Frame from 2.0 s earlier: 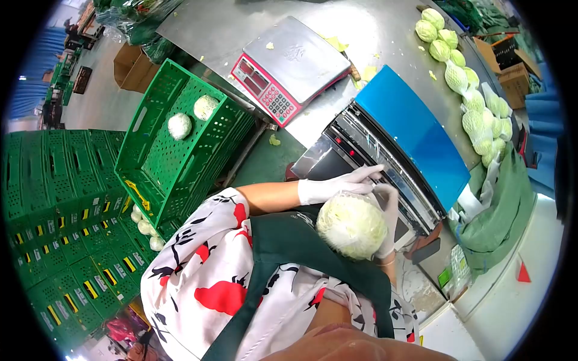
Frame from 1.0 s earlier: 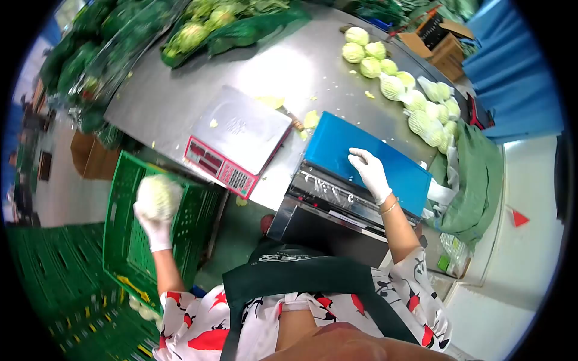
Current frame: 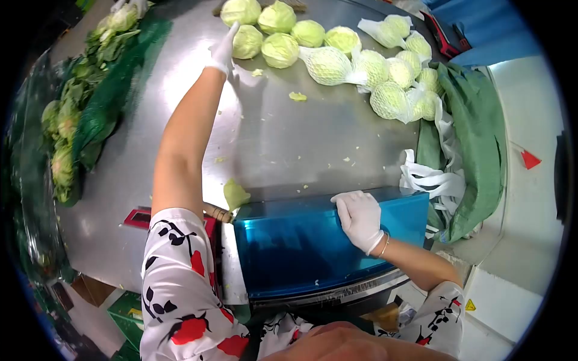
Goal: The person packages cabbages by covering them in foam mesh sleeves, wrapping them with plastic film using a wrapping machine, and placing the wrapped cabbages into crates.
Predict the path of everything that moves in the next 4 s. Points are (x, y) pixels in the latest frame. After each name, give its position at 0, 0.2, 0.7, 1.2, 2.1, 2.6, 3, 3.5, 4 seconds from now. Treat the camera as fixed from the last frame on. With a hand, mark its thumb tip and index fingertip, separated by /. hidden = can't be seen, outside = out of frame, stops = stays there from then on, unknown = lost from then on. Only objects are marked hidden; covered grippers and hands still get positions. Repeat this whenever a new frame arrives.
medium pale green cabbage: (246, 42) (245, 42) (149, 196) (160, 273) (160, 273) (158, 268) stops
small pale green cabbage: (308, 34) (308, 34) (308, 34) (308, 34) (308, 34) (308, 34) (308, 34) (305, 33) (305, 15)
white foam mesh sleeve: hidden hidden hidden hidden outside (383, 322) (410, 276) (344, 77) (338, 78)
left hand: (241, 28)/(217, 46) (258, 33)/(226, 39) (135, 200)/(141, 183) (154, 292)/(129, 285) outside (175, 280)/(126, 278) (175, 273)/(136, 265) (178, 274)/(138, 257) (175, 274)/(136, 254)
right hand: (339, 204)/(338, 203) (338, 202)/(336, 201) (342, 203)/(341, 200) (404, 160)/(406, 155) outside/(288, 359) (373, 289)/(368, 286) (368, 223)/(360, 222) (310, 33)/(317, 15) (301, 31)/(310, 11)

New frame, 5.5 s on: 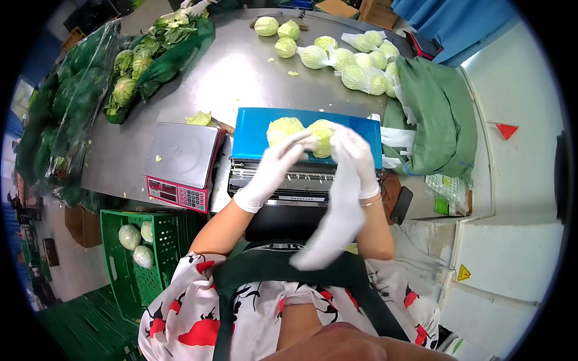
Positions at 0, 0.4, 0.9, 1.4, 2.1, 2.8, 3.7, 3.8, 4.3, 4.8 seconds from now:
medium pale green cabbage: (285, 133) (285, 133) (285, 133) (285, 133) (289, 130) (304, 137) (299, 141) (299, 141) (300, 132) (296, 214)
small pale green cabbage: (322, 137) (323, 138) (323, 138) (323, 138) (329, 137) (334, 141) (335, 146) (335, 146) (334, 136) (332, 219)
white foam mesh sleeve: (341, 209) (337, 230) (285, 209) (299, 199) (311, 129) (319, 137) (316, 143) (316, 143) (317, 133) (314, 216)
clear plastic wrapping film: hidden hidden hidden hidden hidden hidden (306, 185) (315, 189) (315, 155) (308, 196)
left hand: (302, 148)/(314, 142) (303, 170)/(308, 163) (266, 165)/(281, 165) (255, 179)/(275, 173) (280, 108)/(293, 111) (284, 128)/(291, 129) (260, 185)/(264, 177) (262, 195)/(269, 190) (302, 147)/(291, 112) (288, 195)/(297, 202)
right hand: (335, 136)/(325, 131) (315, 164)/(311, 157) (313, 207)/(298, 209) (339, 191)/(340, 190) (335, 117)/(326, 121) (341, 123)/(337, 122) (367, 197)/(363, 195) (384, 211)/(379, 209) (334, 156)/(344, 118) (340, 199)/(326, 206)

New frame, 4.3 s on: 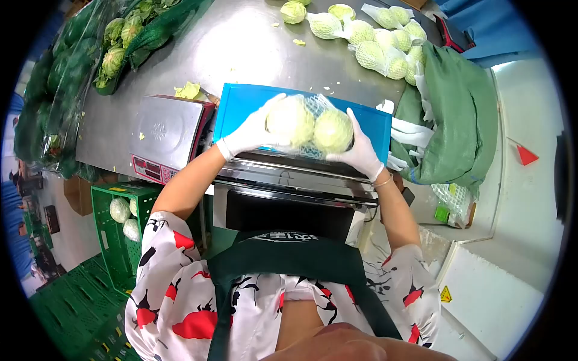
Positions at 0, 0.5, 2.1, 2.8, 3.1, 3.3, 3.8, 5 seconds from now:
medium pale green cabbage: (290, 123) (272, 223) (250, 277) (116, 251) (132, 247) (146, 230) (129, 217) hidden
small pale green cabbage: (332, 131) (314, 230) (311, 269) (104, 225) (132, 234) (139, 220) (136, 210) hidden
white foam mesh sleeve: (311, 126) (292, 227) (265, 276) (107, 244) (130, 243) (142, 227) (130, 216) hidden
clear plastic wrapping film: (305, 152) (289, 202) hidden hidden hidden hidden hidden hidden
left hand: (289, 143)/(283, 95) (266, 200)/(279, 204) (275, 237)/(278, 237) (106, 243)/(111, 226) (126, 238)/(134, 232) (136, 226)/(143, 222) (132, 220)/(143, 217) (257, 45)/(231, 29)
right hand: (329, 155)/(349, 109) (325, 214)/(310, 213) (310, 236)/(289, 221) (145, 249)/(144, 235) (169, 206)/(170, 210) (183, 200)/(182, 204) (218, 193)/(212, 197) (411, 105)/(411, 103)

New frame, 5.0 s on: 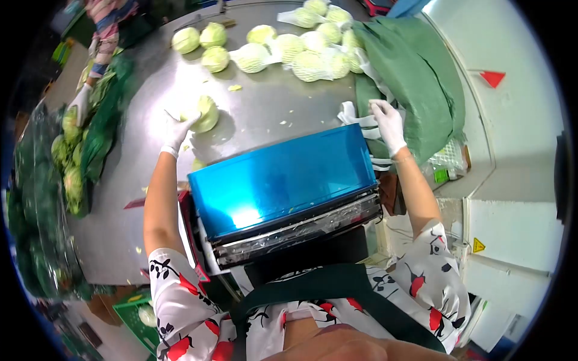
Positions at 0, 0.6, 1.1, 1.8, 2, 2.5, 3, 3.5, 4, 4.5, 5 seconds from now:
large pale green cabbage: (201, 114) (197, 120) (214, 118) (290, 194) (283, 187) (298, 174) (298, 174) (298, 174) (294, 202) (285, 183) (299, 190)
white foam mesh sleeve: hidden (381, 120) (388, 83) (385, 218) (395, 239) (370, 264) (329, 261) (310, 195) (293, 190) (280, 178) (295, 182)
left hand: (197, 117)/(164, 110) (190, 107)/(188, 115) (216, 110)/(198, 106) (303, 237)/(288, 202) (296, 236)/(267, 207) (307, 296)/(308, 280) (317, 298)/(329, 293) (272, 203)/(252, 182) (275, 181)/(288, 165) (248, 176)/(268, 158) (286, 200)/(273, 175)
right hand: (373, 106)/(371, 102) (335, 116)/(334, 109) (417, 64)/(420, 54) (382, 168)/(374, 168) (360, 219)/(342, 227) (336, 261)/(328, 249) (391, 260)/(358, 266) (353, 180)/(353, 184) (324, 157)/(316, 161) (322, 170)/(300, 166) (308, 215)/(324, 168)

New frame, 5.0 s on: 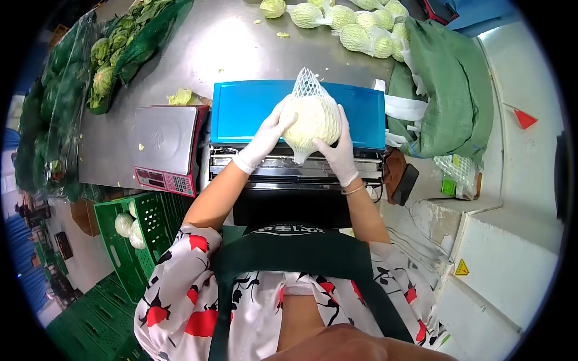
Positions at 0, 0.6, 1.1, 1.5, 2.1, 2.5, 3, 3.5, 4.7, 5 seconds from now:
large pale green cabbage: (311, 122) (311, 122) (311, 122) (311, 122) (311, 122) (305, 111) (306, 225) (291, 214) (279, 232) (171, 231)
white foam mesh sleeve: (310, 116) (311, 115) (311, 115) (311, 115) (311, 115) (305, 108) (306, 225) (291, 214) (280, 232) (171, 231)
clear plastic wrapping film: hidden (288, 165) (277, 171) (282, 166) (271, 140) (301, 134) (285, 195) (286, 203) hidden hidden
left hand: (296, 115)/(292, 97) (247, 168)/(242, 151) (215, 166)/(216, 152) (231, 157)/(229, 158) (224, 160)/(212, 102) (291, 134)/(291, 82) (279, 210)/(294, 219) (261, 234)/(264, 213) (254, 214)/(275, 205) (144, 238)/(152, 220)
right hand: (312, 141)/(340, 106) (339, 163)/(348, 155) (351, 199)/(345, 193) (356, 180)/(350, 177) (423, 183)/(428, 154) (317, 137)/(324, 86) (322, 219)/(311, 223) (324, 238)/(327, 225) (295, 180)/(291, 169) (231, 188)/(227, 185)

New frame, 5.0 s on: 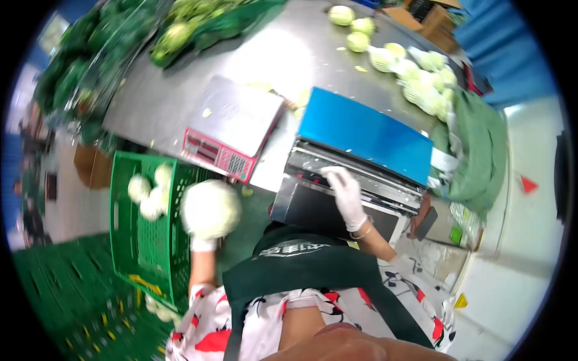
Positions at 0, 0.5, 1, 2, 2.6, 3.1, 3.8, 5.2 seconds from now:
large pale green cabbage: (210, 208) (159, 230) hidden hidden (146, 259) stops
white foam mesh sleeve: (210, 208) (159, 230) hidden hidden (146, 259) stops
cabbage in white foam mesh: (382, 59) (382, 59) (382, 59) (376, 59) (243, 98) (241, 96) (387, 142) (384, 136)
left hand: (187, 203)/(206, 187) (135, 203)/(135, 200) (350, 54)/(344, 55) (366, 46)/(371, 52) (224, 94)/(219, 93) (224, 96)/(215, 101) (377, 142)/(364, 120) (376, 154)/(379, 117)
right hand: (330, 176)/(324, 173) (382, 144)/(378, 143) (396, 113)/(399, 110) (395, 114)/(394, 114) (377, 103)/(379, 96) (250, 80)/(254, 80) (402, 149)/(406, 144) (384, 159)/(394, 129)

